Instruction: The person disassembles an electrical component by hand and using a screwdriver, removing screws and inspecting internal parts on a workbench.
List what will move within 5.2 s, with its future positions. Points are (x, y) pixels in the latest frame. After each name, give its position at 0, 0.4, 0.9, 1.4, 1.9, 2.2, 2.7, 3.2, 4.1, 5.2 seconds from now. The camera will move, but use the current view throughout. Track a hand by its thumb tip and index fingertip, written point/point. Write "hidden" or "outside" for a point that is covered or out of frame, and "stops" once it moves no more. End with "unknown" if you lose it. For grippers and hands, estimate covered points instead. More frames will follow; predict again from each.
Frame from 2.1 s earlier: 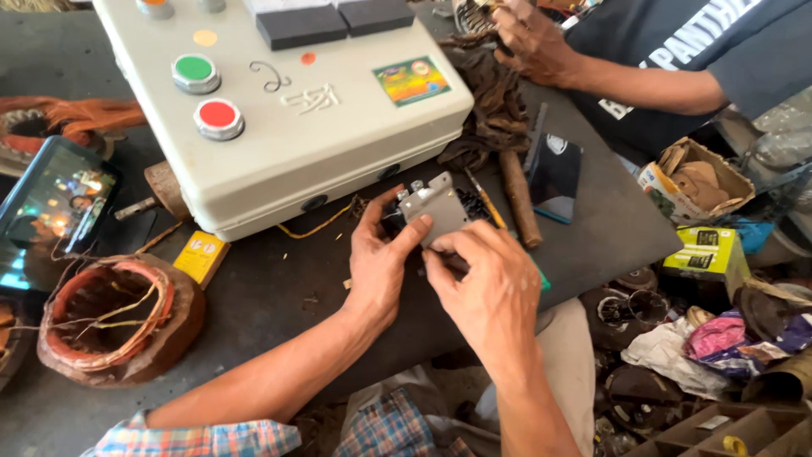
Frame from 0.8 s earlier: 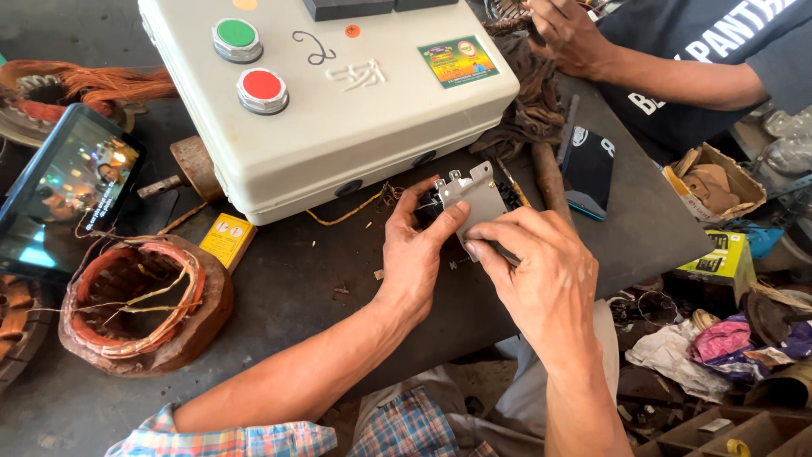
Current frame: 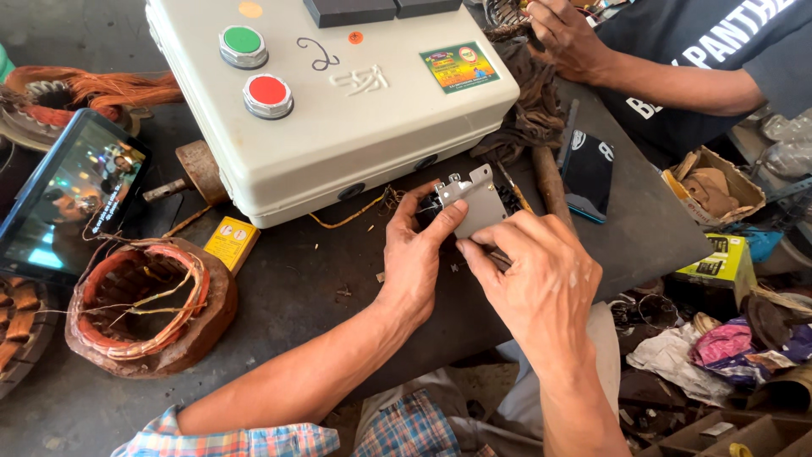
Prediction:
grey contactor with metal base plate: (471, 204) (473, 204) (471, 204) (474, 204) (475, 203) (470, 204) (461, 207) (464, 210) (453, 205) (461, 217)
left hand: (459, 206)/(443, 187) (461, 207)/(445, 188) (459, 207)/(445, 188) (460, 208)/(445, 186) (459, 206)/(446, 186) (455, 204)/(445, 187) (461, 210)/(428, 175) (465, 212)/(443, 177) (453, 206)/(436, 172) (463, 220)/(438, 171)
right hand: (467, 242)/(483, 239) (469, 246)/(482, 238) (470, 243)/(485, 240) (465, 246)/(488, 242) (467, 241)/(491, 243) (474, 225)/(501, 231) (501, 230)/(499, 208) (509, 229)/(497, 206) (496, 204)/(487, 198) (526, 215)/(522, 199)

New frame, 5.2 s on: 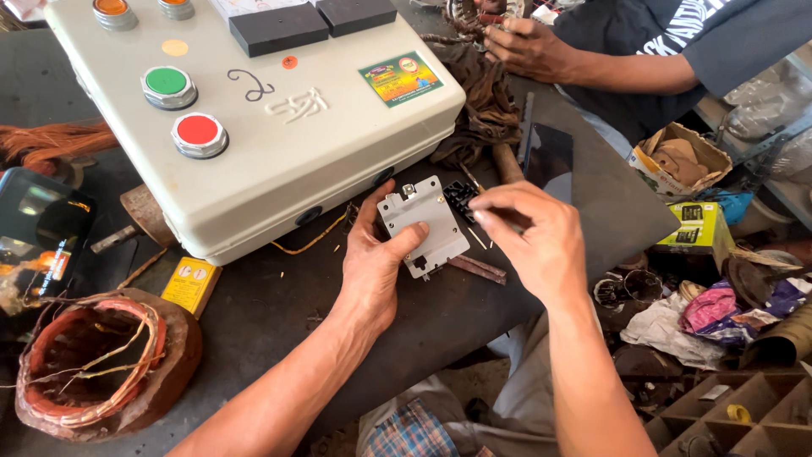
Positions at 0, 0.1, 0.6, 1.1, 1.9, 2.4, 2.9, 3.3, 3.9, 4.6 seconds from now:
grey contactor with metal base plate: (422, 226) (423, 227) (423, 228) (424, 229) (419, 225) (413, 222) (408, 221) (404, 219) (403, 219) (427, 227)
small brass screw: hidden hidden (410, 262) hidden hidden hidden hidden (394, 255) hidden hidden
small brass screw: (471, 211) (469, 218) (457, 231) (454, 232) (444, 229) (442, 226) (440, 223) (439, 221) (438, 229) (456, 238)
left hand: (423, 230)/(396, 183) (423, 232)/(395, 183) (425, 234)/(394, 184) (427, 233)/(393, 182) (421, 229)/(390, 182) (417, 226)/(389, 183) (415, 225)/(388, 184) (406, 222)/(385, 188) (406, 221)/(385, 180) (429, 228)/(400, 181)
right hand: (484, 217)/(478, 203) (481, 226)/(474, 212) (464, 232)/(464, 196) (459, 234)/(458, 213) (448, 227)/(465, 225) (443, 221)/(462, 218) (449, 235)/(464, 214) (448, 198)/(481, 197) (440, 248)/(440, 218) (473, 178)/(469, 168)

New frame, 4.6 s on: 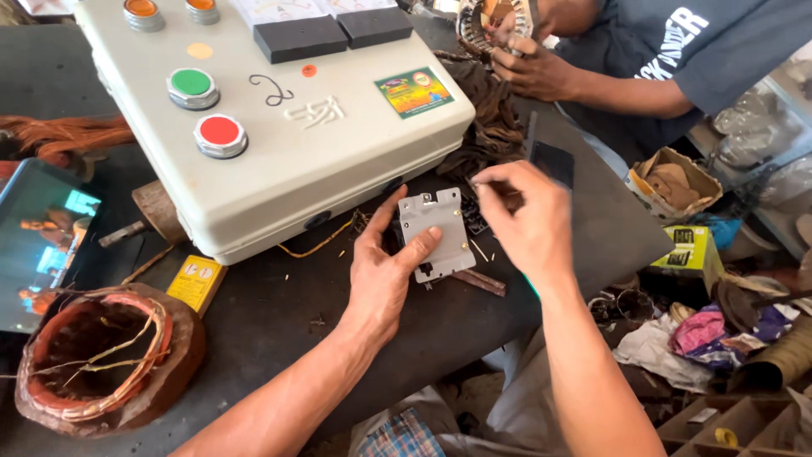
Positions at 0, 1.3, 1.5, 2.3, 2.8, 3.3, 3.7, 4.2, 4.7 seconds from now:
green-handled screwdriver with yellow shaft: (506, 246) (506, 246) (506, 246) (506, 246) (506, 246) (506, 246) (506, 246) (521, 241) (638, 256)
small brass screw: (463, 246) hidden hidden hidden hidden hidden (463, 248) (466, 255) (472, 261)
small brass screw: (472, 182) hidden hidden hidden hidden (417, 232) (415, 234) (410, 236) (420, 237)
left hand: (438, 235)/(410, 188) (435, 239)/(390, 183) (441, 242)/(386, 184) (440, 248)/(387, 184) (439, 245)/(384, 183) (438, 248)/(385, 183) (438, 242)/(390, 187) (441, 243)/(398, 192) (449, 250)/(401, 194)
right hand: (482, 189)/(479, 179) (414, 233)/(412, 225) (421, 234)/(417, 223) (419, 236)/(436, 229) (423, 236)/(442, 230) (423, 241)/(432, 229) (520, 201)/(528, 196) (540, 276)/(548, 245) (671, 284)/(749, 286)

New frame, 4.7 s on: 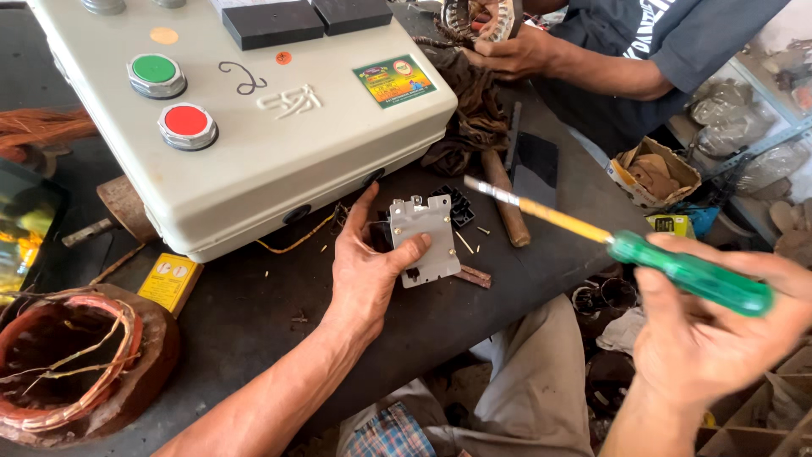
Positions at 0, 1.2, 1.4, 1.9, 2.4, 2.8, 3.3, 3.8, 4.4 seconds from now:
green-handled screwdriver with yellow shaft: (614, 244) (579, 278) (578, 264) (588, 238) (586, 235) (590, 225) (594, 230) (591, 220) (592, 218)
right hand: (645, 270)/(719, 271) (604, 282)/(688, 297) (601, 271)/(685, 255) (599, 236)/(726, 199) (604, 241)/(748, 194) (608, 228)/(723, 185) (606, 226)/(719, 191) (606, 224)/(727, 174) (607, 219)/(741, 152)

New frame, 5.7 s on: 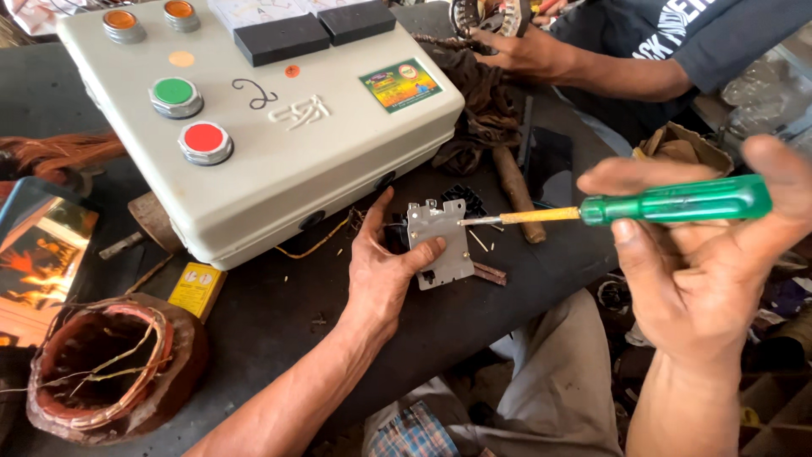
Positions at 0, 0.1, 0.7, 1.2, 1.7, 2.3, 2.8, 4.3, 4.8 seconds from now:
green-handled screwdriver with yellow shaft: (601, 211) (601, 211) (593, 217) (589, 282) (555, 281) (537, 300) (545, 275) (533, 290) (534, 285)
right hand: (613, 215)/(744, 156) (609, 212)/(753, 153) (618, 213)/(755, 176) (608, 279)/(751, 254) (563, 272)/(682, 248) (535, 307)/(646, 268) (546, 285)/(683, 230) (543, 300)/(658, 238) (522, 286)/(654, 239)

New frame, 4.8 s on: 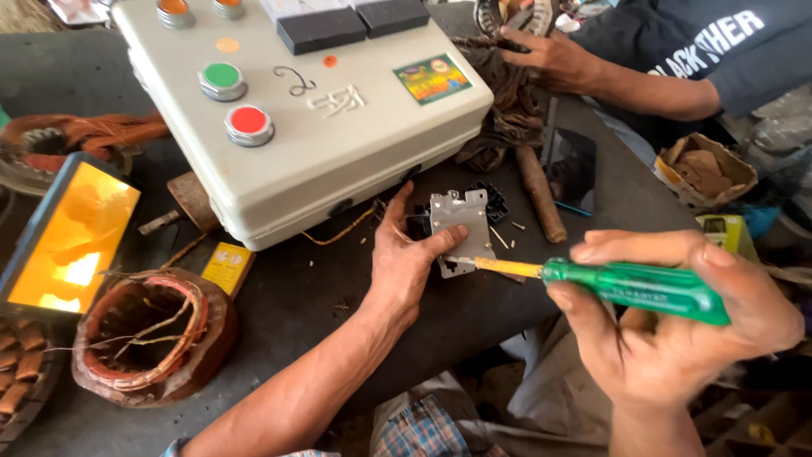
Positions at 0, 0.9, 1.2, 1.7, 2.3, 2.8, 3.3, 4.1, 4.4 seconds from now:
green-handled screwdriver with yellow shaft: (568, 273) (565, 279) (557, 283) (564, 283) (556, 297) (592, 283) (646, 287) stops
right hand: (554, 275)/(694, 229) (561, 284)/(701, 234) (564, 284)/(695, 246) (554, 287)/(692, 227) (583, 311)/(607, 252) (594, 286)/(728, 259) (659, 289)/(794, 292) (664, 280)/(807, 289) (665, 280)/(807, 285)

